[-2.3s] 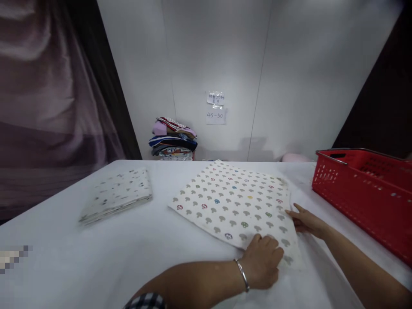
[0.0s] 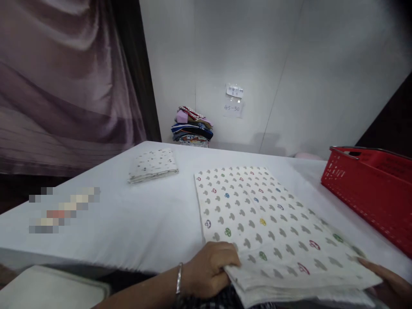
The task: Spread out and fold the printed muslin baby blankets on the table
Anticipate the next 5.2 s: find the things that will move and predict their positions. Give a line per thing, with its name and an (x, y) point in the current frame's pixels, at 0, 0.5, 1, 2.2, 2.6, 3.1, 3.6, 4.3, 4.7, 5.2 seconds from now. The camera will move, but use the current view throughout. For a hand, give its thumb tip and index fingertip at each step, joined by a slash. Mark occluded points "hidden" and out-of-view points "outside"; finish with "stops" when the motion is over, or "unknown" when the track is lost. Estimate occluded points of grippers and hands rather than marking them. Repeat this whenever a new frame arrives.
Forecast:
white mushroom-print muslin blanket: (257, 216) (258, 225) (244, 198) (237, 195) (236, 195) (235, 193) (235, 194) (234, 194) (234, 195) (237, 192)
left hand: (234, 275)/(241, 278) (222, 281)/(217, 289) (206, 186)/(207, 185) (203, 172)/(201, 176) (200, 171)/(198, 175) (199, 172)/(196, 168) (215, 185)/(213, 178) (214, 186)/(213, 178) (215, 185)/(214, 178) (212, 178)/(213, 177)

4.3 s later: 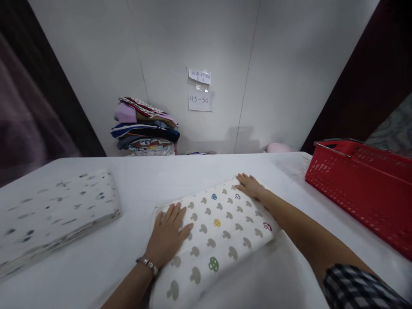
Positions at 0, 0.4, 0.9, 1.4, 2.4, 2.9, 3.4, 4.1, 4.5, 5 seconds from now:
white mushroom-print muslin blanket: (220, 227) (220, 228) (225, 227) (227, 229) (243, 257) (239, 241) (241, 242) (242, 242) (236, 235) (234, 237)
left hand: (190, 226)/(187, 209) (190, 225)/(188, 209) (183, 221)/(184, 212) (164, 295)/(155, 308) outside outside (165, 296)/outside (210, 290)/(199, 253) (210, 295)/(207, 259) (198, 227)/(187, 210)
right hand: (236, 186)/(235, 177) (246, 181)/(247, 175) (290, 206)/(287, 204) (290, 208)/(288, 200) unknown

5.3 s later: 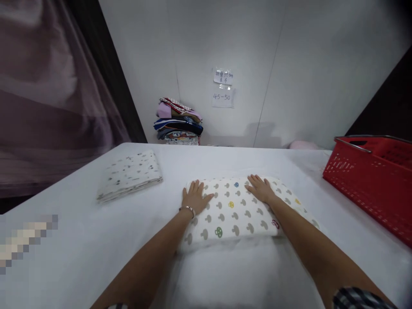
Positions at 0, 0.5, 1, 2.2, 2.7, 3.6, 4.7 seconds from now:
white mushroom-print muslin blanket: (241, 208) (242, 207) (242, 207) (241, 206) (241, 204) (245, 209) (256, 211)
left hand: (212, 195)/(203, 184) (215, 182)/(214, 181) (213, 180)/(212, 179) (223, 190)/(218, 179) (235, 224)/(231, 203) (206, 252)/(209, 229) (189, 230)/(184, 236)
right hand: (247, 186)/(248, 178) (247, 186)/(249, 177) (247, 186)/(248, 176) (252, 197)/(252, 186) (251, 209)/(250, 196) (274, 228)/(269, 213) (198, 186)/(197, 180)

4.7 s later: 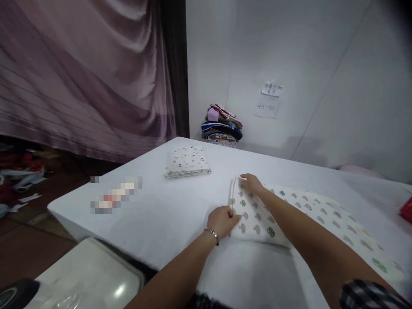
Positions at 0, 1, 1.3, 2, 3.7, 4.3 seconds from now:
white mushroom-print muslin blanket: (310, 220) (300, 215) (300, 213) (293, 212) (292, 216) (290, 215)
left hand: (238, 216)/(232, 220) (235, 218)/(231, 225) (234, 215)/(231, 222) (230, 214)/(229, 217) (241, 197)/(234, 196) (239, 196)/(236, 196)
right hand: (243, 182)/(240, 177) (239, 185)/(232, 182) (237, 192)/(233, 194) (234, 194)/(231, 189) (279, 211)/(279, 202) (279, 204)/(280, 194)

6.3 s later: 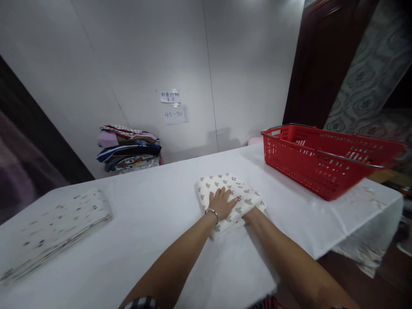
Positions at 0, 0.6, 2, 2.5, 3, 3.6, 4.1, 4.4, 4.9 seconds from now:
white mushroom-print muslin blanket: (229, 197) (229, 193) (228, 196) (229, 197) (212, 206) (211, 206) stops
left hand: (237, 198)/(231, 189) (244, 201)/(236, 191) (228, 202)/(226, 198) (211, 195)/(202, 190) (197, 192)/(191, 186) (224, 228)/(221, 212) (236, 239)/(233, 216) (242, 249)/(236, 220) (216, 230)/(208, 212)
right hand: (232, 195)/(227, 192) (257, 189)/(251, 196) (243, 183)/(245, 186) (242, 185)/(247, 185) (229, 198)/(235, 203) (225, 184)/(231, 187) (224, 185)/(228, 178) (216, 197)/(219, 186) (191, 199)/(192, 188)

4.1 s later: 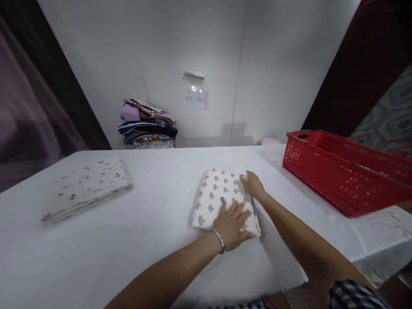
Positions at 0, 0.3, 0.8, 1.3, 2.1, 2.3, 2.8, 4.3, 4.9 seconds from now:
white mushroom-print muslin blanket: (226, 198) (225, 200) (227, 200) (226, 200) (227, 199) (227, 199) (214, 201) stops
left hand: (254, 234)/(250, 211) (259, 244)/(253, 215) (232, 220)/(224, 202) (233, 218)/(224, 201) (220, 206)/(217, 197) (206, 202)/(198, 195) (189, 194)/(186, 190) (234, 245)/(230, 238) (235, 250)/(232, 236)
right hand: (241, 180)/(244, 174) (231, 189)/(234, 179) (207, 186)/(208, 176) (218, 189)/(219, 177) (249, 199)/(249, 192) (259, 210)/(262, 204) (239, 220)/(239, 218) (234, 211)/(239, 217) (233, 210)/(239, 216)

